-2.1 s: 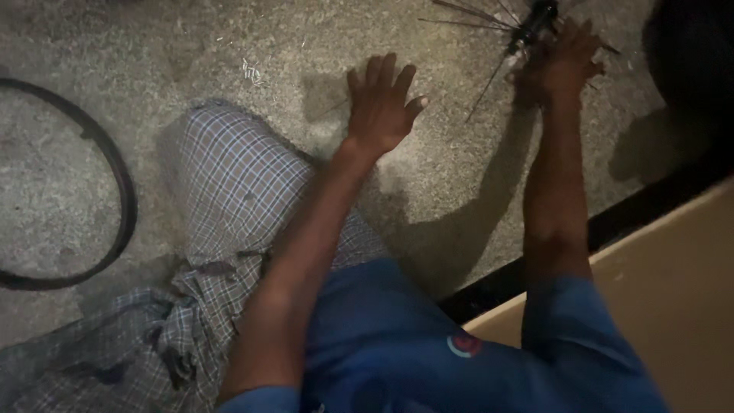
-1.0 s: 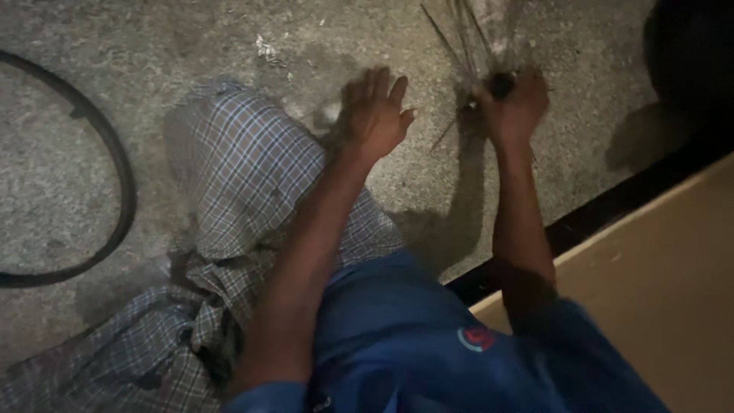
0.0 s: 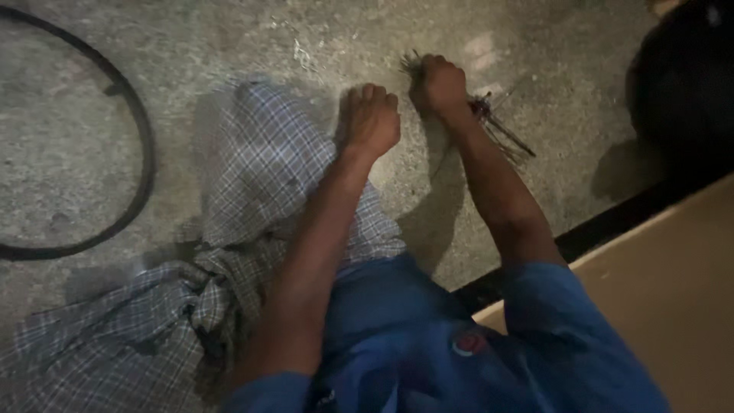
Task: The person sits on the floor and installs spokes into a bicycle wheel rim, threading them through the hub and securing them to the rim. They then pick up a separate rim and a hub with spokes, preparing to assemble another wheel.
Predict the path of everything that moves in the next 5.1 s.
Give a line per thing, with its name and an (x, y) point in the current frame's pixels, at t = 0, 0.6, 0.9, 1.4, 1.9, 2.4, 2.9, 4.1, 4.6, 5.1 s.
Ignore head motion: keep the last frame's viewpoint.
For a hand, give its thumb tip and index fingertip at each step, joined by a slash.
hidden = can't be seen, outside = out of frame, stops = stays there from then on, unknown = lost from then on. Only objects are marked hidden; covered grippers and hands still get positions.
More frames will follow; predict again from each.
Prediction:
black wheel hub with spokes: (477, 108) (405, 84) (396, 65) (366, 70) (102, 129) outside outside (102, 185) (72, 157) (51, 113)
bare black bicycle rim: (32, 133) (32, 133) (32, 133) (32, 133) (32, 133) (32, 133) (32, 133) (32, 133) (32, 133) (11, 138)
left hand: (396, 117)/(391, 102) (422, 91)/(415, 71) (412, 42)/(409, 40) outside outside outside outside outside outside outside
right hand: (415, 78)/(425, 68) (386, 69)/(391, 54) (388, 74)/(400, 0) (367, 94)/(377, 41) (153, 128)/(131, 114) (40, 168)/(21, 162) (77, 245)/(81, 241) (117, 188)/(58, 156) outside outside

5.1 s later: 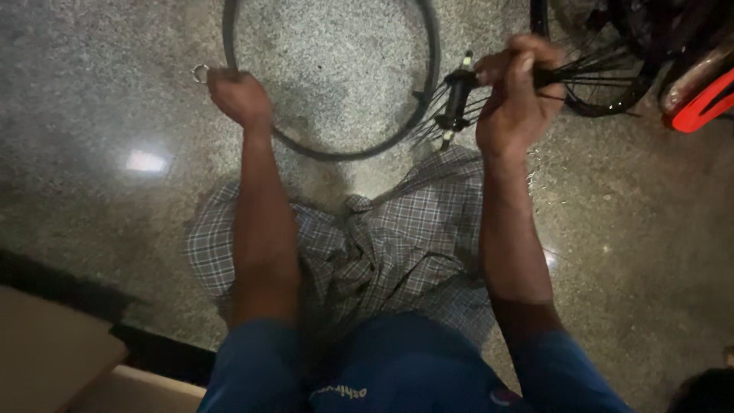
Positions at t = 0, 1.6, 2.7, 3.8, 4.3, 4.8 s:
black wheel hub with spokes: (456, 100) (470, 126) (418, 40) (402, 104) (416, 78) (388, 108)
bare black bicycle rim: (331, 56) (375, 63) (386, 71) (372, 89) stops
left hand: (236, 73)/(230, 72) (250, 50)/(241, 70) (301, 68)/(291, 77) (434, 152)/(392, 70) (393, 113)/(389, 92) (355, 128)/(353, 119)
right hand: (526, 55)/(516, 46) (544, 126)/(536, 114) outside/(462, 9) outside/(409, 35) (515, 7)/(496, 16) (460, 84)/(441, 93)

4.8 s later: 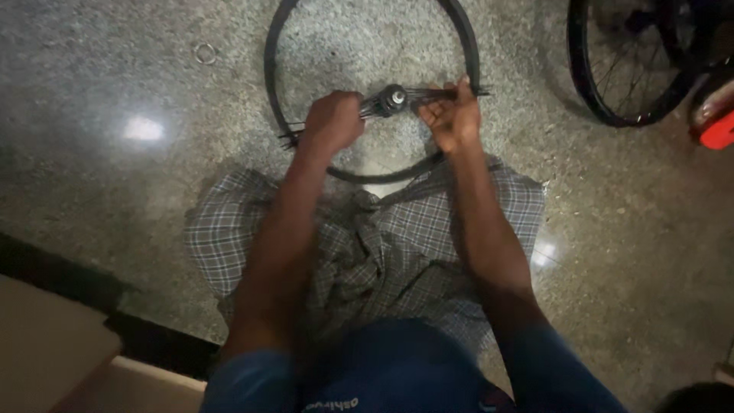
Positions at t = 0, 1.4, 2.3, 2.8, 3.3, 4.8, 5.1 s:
black wheel hub with spokes: (392, 100) (374, 85) (371, 76) (369, 76) (379, 82) stops
left hand: (357, 119)/(356, 110) (341, 103)/(340, 98) (344, 91)/(342, 85) (357, 112)/(349, 105) (367, 115)/(358, 97) (373, 117)/(364, 113) (377, 111)/(371, 115)
right hand: (468, 78)/(448, 87) (412, 109)/(410, 107) (383, 121)/(378, 116) (380, 122)/(375, 119) (379, 122)/(375, 102) (383, 117)/(377, 107) (392, 107)/(383, 108)

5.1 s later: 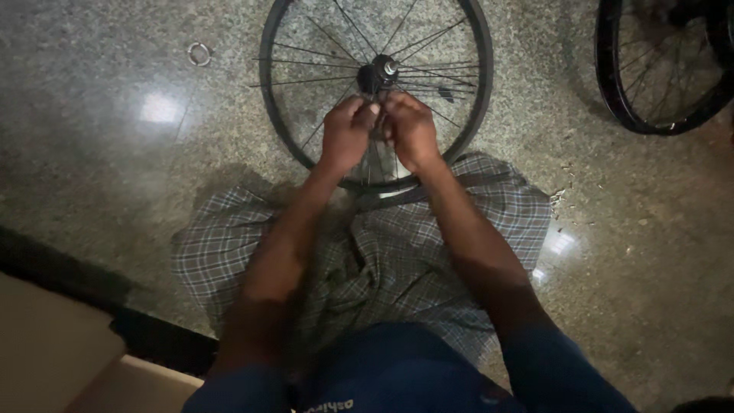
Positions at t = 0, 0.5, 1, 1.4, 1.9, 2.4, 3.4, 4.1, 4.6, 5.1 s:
left hand: (374, 106)/(369, 111) (365, 104)/(364, 100) (368, 109)/(362, 101) (364, 98)/(367, 95) (378, 105)/(375, 100) (373, 106)/(368, 102) (376, 114)/(373, 117) (382, 115)/(378, 124) (359, 179)/(359, 162) (349, 158)/(338, 155)
right hand: (390, 102)/(381, 103) (387, 110)/(386, 111) (378, 126)/(376, 113) (394, 143)/(396, 139) (386, 129)/(385, 125) (380, 128)/(380, 122) (391, 127)/(383, 126) (382, 139)/(381, 141) (383, 135)/(386, 128) (383, 126)/(387, 123)

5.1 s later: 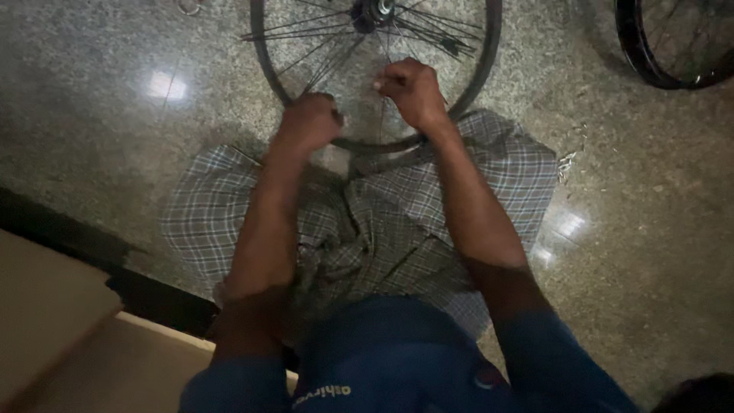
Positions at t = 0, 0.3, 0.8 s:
left hand: (343, 120)/(332, 118) (235, 28)/(234, 31) (275, 63)/(257, 71)

